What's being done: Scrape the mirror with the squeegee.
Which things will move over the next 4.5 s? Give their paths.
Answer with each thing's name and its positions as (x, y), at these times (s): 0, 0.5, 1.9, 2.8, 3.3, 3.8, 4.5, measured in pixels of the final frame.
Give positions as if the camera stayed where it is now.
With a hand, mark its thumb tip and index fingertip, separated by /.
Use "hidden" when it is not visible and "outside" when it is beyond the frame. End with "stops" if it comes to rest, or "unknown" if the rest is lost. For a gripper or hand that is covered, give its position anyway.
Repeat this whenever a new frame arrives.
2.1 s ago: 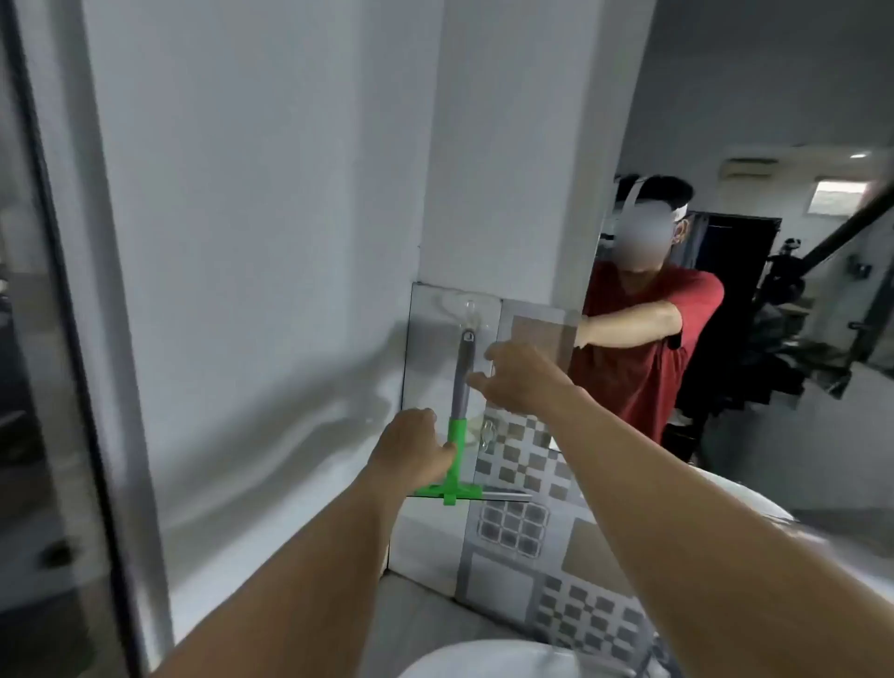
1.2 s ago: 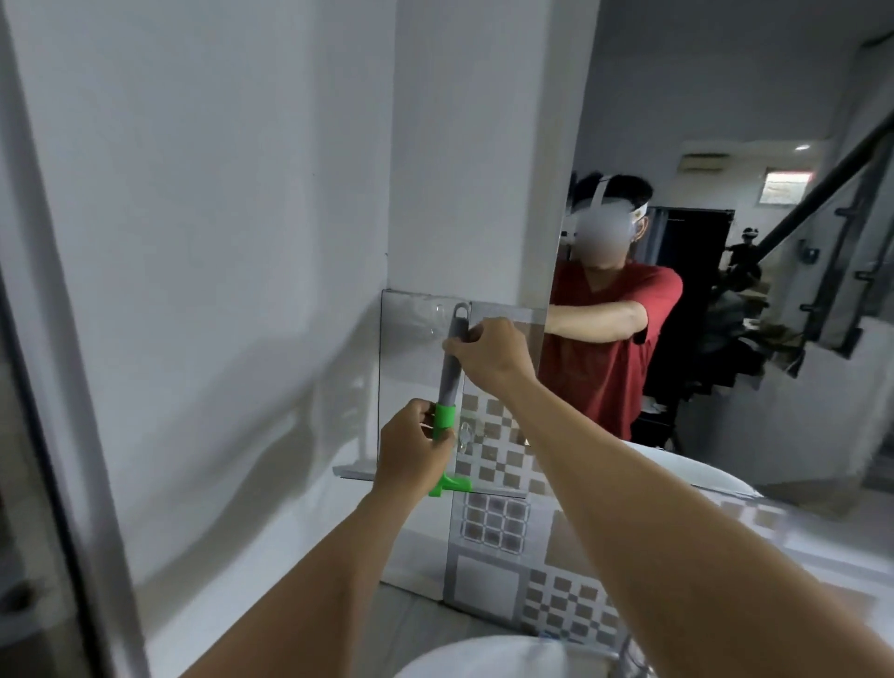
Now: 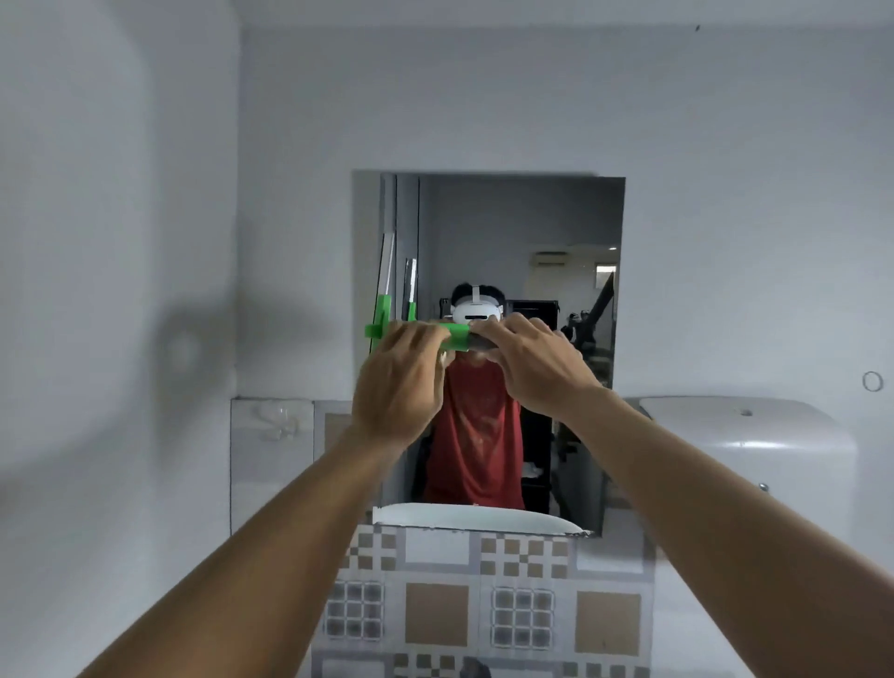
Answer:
green and gray squeegee: (450, 335) (437, 280) (555, 283) (453, 344) (471, 350) (539, 345) (523, 423)
left hand: (437, 358)/(439, 339) (433, 437)/(438, 374) (413, 434)/(433, 381) (408, 434)/(420, 386) (399, 451)/(407, 399) (416, 366)/(415, 340) (426, 306)/(440, 266)
right hand: (490, 350)/(474, 324) (484, 289)/(449, 258) (581, 328)/(576, 277) (436, 376)/(473, 341) (503, 393)/(490, 335) (592, 383)/(557, 324) (501, 470)/(539, 424)

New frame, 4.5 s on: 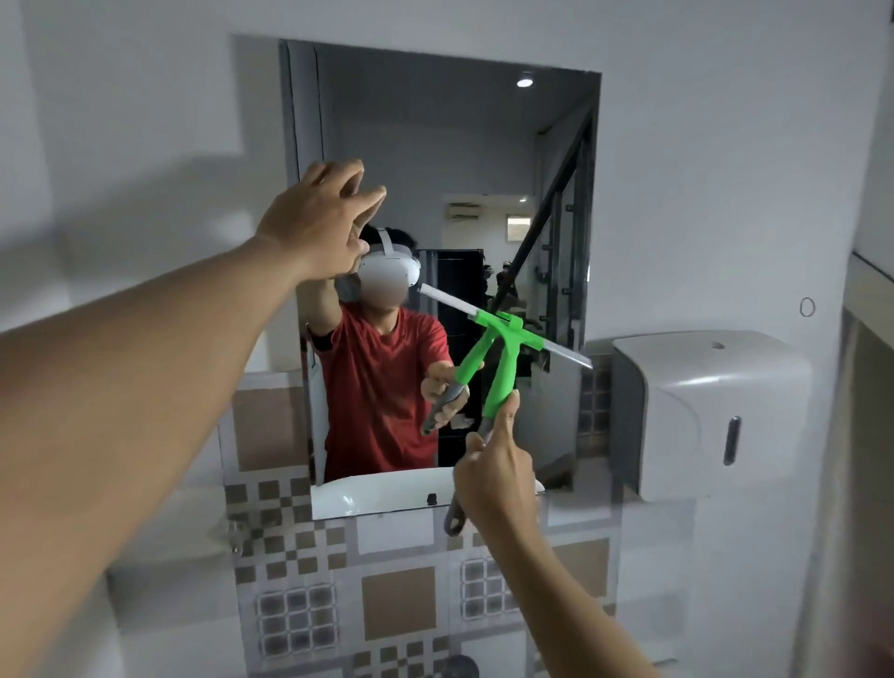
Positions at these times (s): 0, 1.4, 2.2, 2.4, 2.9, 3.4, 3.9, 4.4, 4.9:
green and gray squeegee: (499, 387) (500, 385) (475, 462) (394, 502) (430, 504) (511, 489) (521, 520) (487, 536) (407, 565)
left hand: (360, 245)/(375, 188) (347, 284)/(361, 224) (351, 312)/(351, 265) (354, 313)/(358, 258) (339, 314)/(354, 257) (340, 315)/(341, 270) (338, 316)/(347, 258) (340, 317)/(365, 266) (346, 319)/(365, 265)
right hand: (475, 447)/(517, 386) (560, 426)/(521, 367) (447, 513)/(494, 458) (363, 558)/(418, 498) (478, 547)/(450, 481) (562, 538)/(531, 470) (524, 581)/(543, 511) (462, 587)/(481, 548) (372, 620)/(419, 561)

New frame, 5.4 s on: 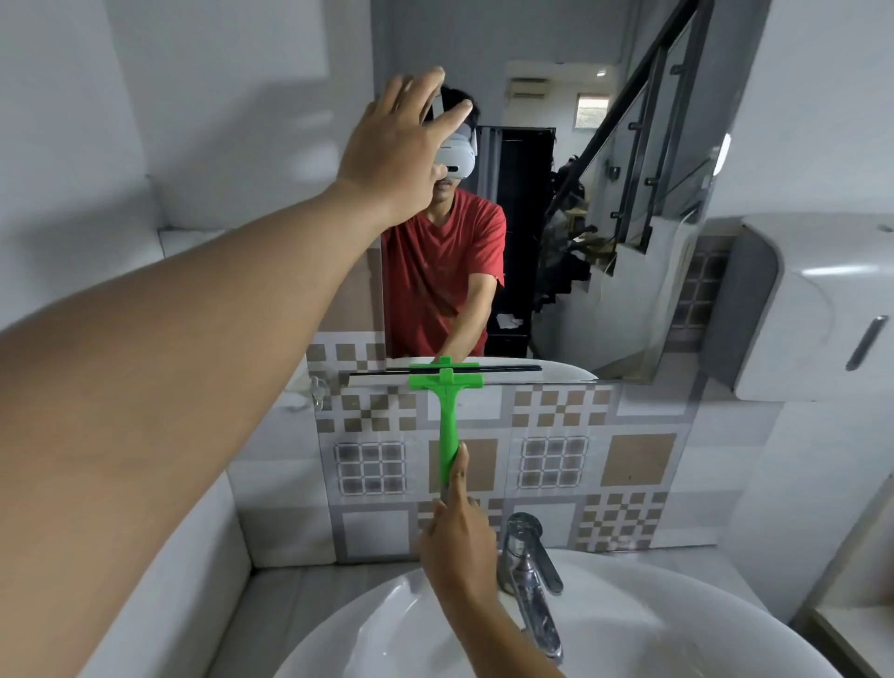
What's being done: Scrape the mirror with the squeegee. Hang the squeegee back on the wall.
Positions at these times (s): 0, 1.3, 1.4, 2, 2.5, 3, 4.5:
green and gray squeegee: (448, 450) (534, 468) (562, 473) (637, 463) (546, 499) (323, 433) (262, 384)
left hand: (431, 160)/(458, 97) (489, 265)/(500, 242) (521, 330)/(541, 314) (643, 485)/(637, 482) (556, 476)/(559, 464) (327, 404)/(326, 367) (258, 349)/(246, 316)
right hand: (433, 516)/(475, 446) (547, 517)/(550, 502) (596, 512)/(595, 493) (735, 431)/(679, 427) (601, 323)/(626, 190) (321, 310)/(314, 231) (261, 305)/(246, 247)

